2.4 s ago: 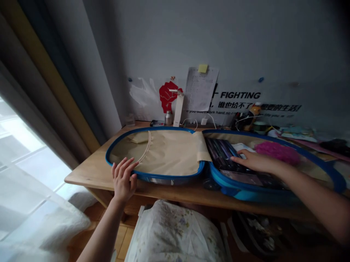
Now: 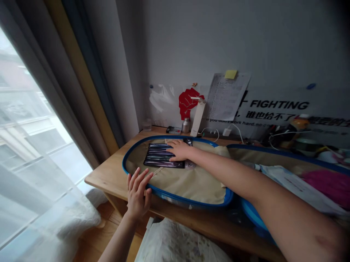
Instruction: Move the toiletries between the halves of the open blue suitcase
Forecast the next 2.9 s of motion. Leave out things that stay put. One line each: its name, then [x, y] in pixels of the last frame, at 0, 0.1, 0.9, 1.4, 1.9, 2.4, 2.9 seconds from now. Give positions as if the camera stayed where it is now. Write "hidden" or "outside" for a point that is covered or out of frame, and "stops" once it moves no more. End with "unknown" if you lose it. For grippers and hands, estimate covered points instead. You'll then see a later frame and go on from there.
white plastic packet: [293, 186] [293, 186] [293, 185] [293, 185] [224, 178] [154, 171] [145, 170]

